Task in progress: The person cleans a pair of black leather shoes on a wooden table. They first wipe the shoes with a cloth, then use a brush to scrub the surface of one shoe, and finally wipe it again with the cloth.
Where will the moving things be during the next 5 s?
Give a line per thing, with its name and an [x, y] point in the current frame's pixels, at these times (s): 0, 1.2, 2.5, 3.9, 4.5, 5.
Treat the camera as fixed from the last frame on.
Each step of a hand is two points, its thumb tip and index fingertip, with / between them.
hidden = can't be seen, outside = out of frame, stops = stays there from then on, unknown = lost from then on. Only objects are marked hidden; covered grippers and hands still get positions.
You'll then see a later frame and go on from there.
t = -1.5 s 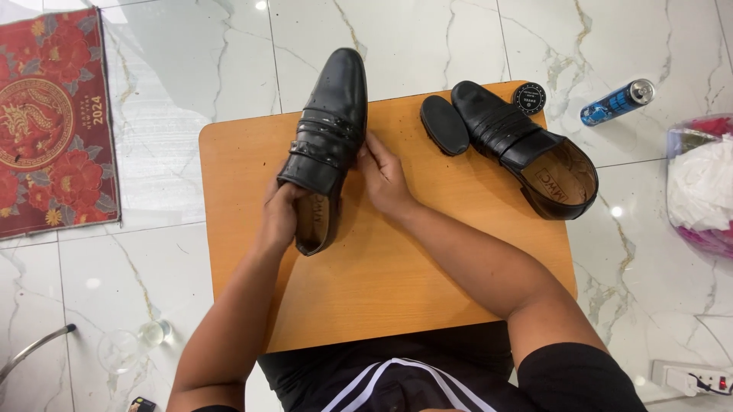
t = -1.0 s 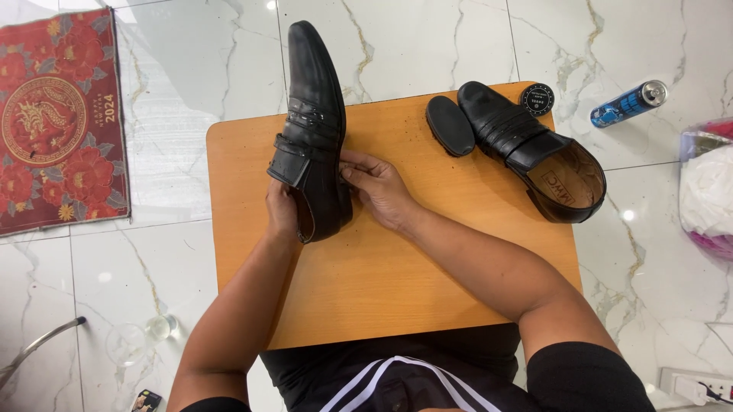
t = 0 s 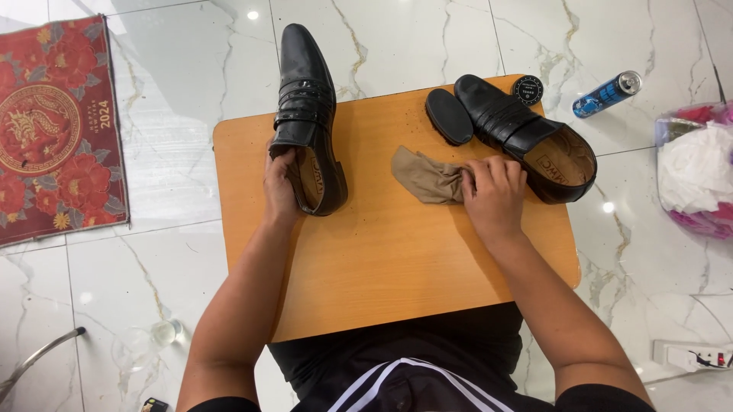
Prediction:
black leather shoe: [306, 120] [315, 123] [277, 116] [285, 123] [284, 119] [318, 129]
black leather shoe: [523, 135] [534, 129] [436, 169] [500, 187] [533, 178] [521, 174]
tan cloth: [431, 179] [467, 109] stops
black oval shoe brush: [449, 116] [449, 116] [449, 116] [449, 116] [449, 116] [442, 95]
left hand: [292, 149]/[286, 128] [300, 166]/[295, 132] [277, 163]/[253, 136] [278, 164]/[268, 132] [278, 160]/[268, 128] [297, 166]/[294, 131]
right hand: [466, 170]/[466, 164] [538, 159]/[566, 121] [435, 206]/[430, 193] [522, 190]/[518, 171] [575, 150]/[558, 141] [416, 121]/[438, 82]

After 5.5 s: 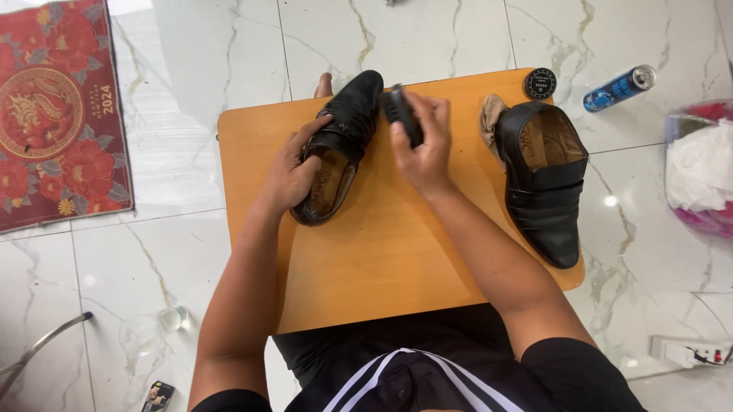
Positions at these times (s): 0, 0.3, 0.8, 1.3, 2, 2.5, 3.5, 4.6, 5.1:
black leather shoe: [339, 142] [340, 130] [329, 118] [328, 122] stops
black oval shoe brush: [402, 116] [375, 120] [339, 147] [361, 116] stops
left hand: [312, 167]/[331, 116] [315, 157]/[335, 111] [331, 145]/[319, 87] [320, 156]/[306, 83] [324, 146]/[308, 84] [325, 157]/[307, 85] [325, 140]/[308, 84] [327, 141]/[312, 84] [330, 138]/[310, 83]
right hand: [391, 121]/[400, 90] [368, 128]/[377, 91] [326, 170]/[328, 126] [355, 124]/[360, 83] [353, 125]/[353, 88] [353, 125]/[353, 89] [356, 124]/[357, 90] stops

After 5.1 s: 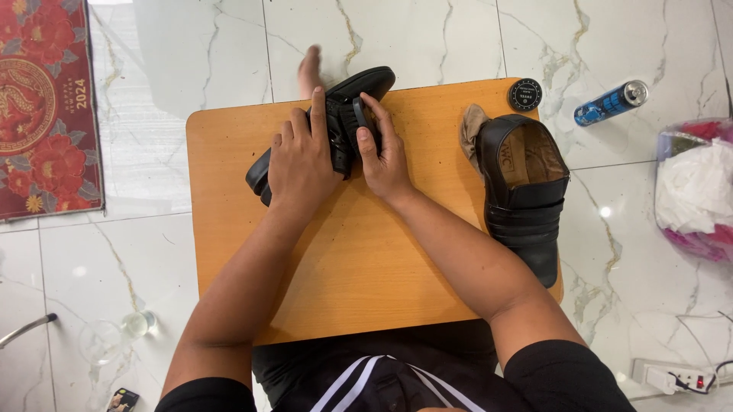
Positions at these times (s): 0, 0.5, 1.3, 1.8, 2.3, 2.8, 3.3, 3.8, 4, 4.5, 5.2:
black oval shoe brush: [363, 125] [363, 124] [364, 121] [362, 121] [340, 151] [362, 115] [343, 150] [370, 106] [365, 111] [354, 125] [364, 118]
left hand: [332, 143]/[314, 88] [328, 144]/[313, 88] [330, 148]/[310, 88] [332, 147]/[309, 89] [330, 159]/[313, 91] [328, 145]/[315, 89] [334, 157]/[319, 93] [336, 142]/[319, 87] [332, 152]/[318, 91] [332, 147]/[316, 90] [328, 147]/[316, 89]
right hand: [363, 130]/[363, 95] [362, 130]/[363, 94] [360, 127]/[360, 90] [360, 127]/[359, 91] [334, 166]/[333, 118] [351, 124]/[360, 82] [329, 172]/[338, 125] [362, 117]/[380, 74] [353, 121]/[368, 77] [338, 136]/[353, 92] [350, 126]/[366, 84]

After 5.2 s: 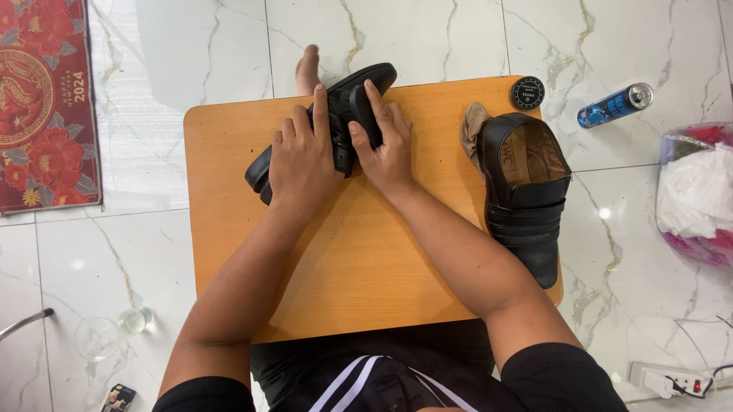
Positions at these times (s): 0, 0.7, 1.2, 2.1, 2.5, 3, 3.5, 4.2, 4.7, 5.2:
black oval shoe brush: [364, 116] [363, 116] [356, 123] [349, 131] [367, 110] [357, 120] [347, 133] [367, 113] [366, 114] [359, 122]
right hand: [349, 124]/[367, 82] [348, 123]/[365, 79] [340, 133]/[354, 85] [333, 143]/[348, 94] [354, 117]/[368, 73] [341, 130]/[357, 84] [328, 146]/[344, 100] [355, 119]/[369, 76] [351, 121]/[369, 79] [345, 133]/[360, 87]

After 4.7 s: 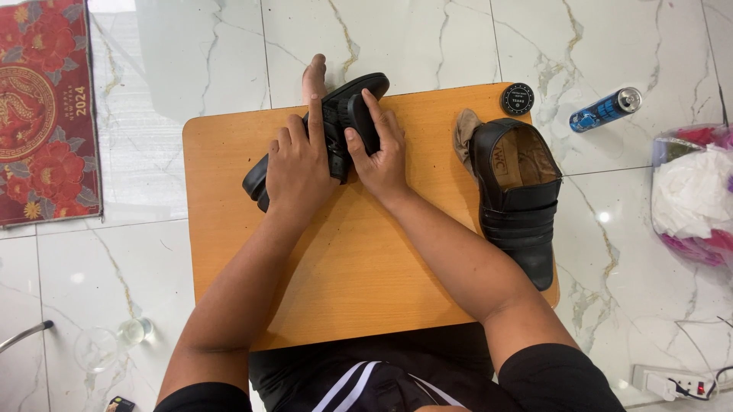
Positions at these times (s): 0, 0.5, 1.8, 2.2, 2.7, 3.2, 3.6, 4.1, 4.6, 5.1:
black oval shoe brush: [361, 122] [354, 130] [350, 135] [359, 125] [358, 122] [341, 152] [351, 125] [346, 140] [342, 146] [340, 150]
left hand: [323, 155]/[311, 96] [327, 155]/[311, 97] [329, 155]/[311, 95] [325, 152]/[313, 95] [322, 154]/[311, 97] [327, 158]/[333, 98] [328, 153]/[330, 93] [330, 154]/[331, 98] [330, 155]/[330, 98] [326, 141]/[332, 96]
right hand: [347, 129]/[363, 89] [341, 140]/[355, 97] [337, 145]/[348, 100] [349, 132]/[357, 91] [344, 130]/[357, 90] [325, 169]/[333, 125] [341, 135]/[352, 93] [331, 152]/[341, 105] [327, 156]/[337, 110] [327, 162]/[330, 126]

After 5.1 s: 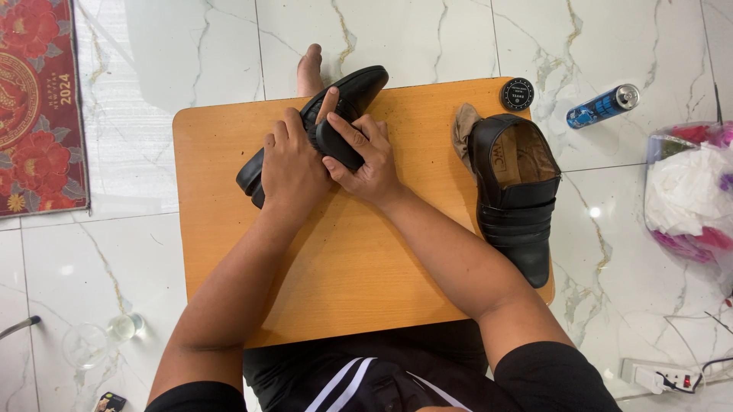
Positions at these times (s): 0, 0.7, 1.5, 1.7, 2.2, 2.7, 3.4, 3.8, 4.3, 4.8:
black oval shoe brush: [338, 144] [339, 144] [338, 145] [341, 139] [333, 155] [343, 135] [343, 137] [338, 146] [340, 147] [364, 113]
left hand: [323, 133]/[329, 87] [326, 141]/[331, 90] [328, 148]/[328, 88] [327, 153]/[316, 108] [323, 143]/[332, 87] [333, 147]/[330, 97] [325, 158]/[328, 89] [325, 164]/[311, 102] [326, 158]/[321, 96] [326, 144]/[333, 86]
right hand: [323, 156]/[328, 119] [321, 160]/[329, 112] [321, 161]/[328, 111] [323, 153]/[332, 105] [315, 173]/[323, 122] [328, 148]/[339, 99] [327, 149]/[340, 103] [319, 164]/[330, 113] [319, 164]/[328, 116] [353, 122]/[365, 81]

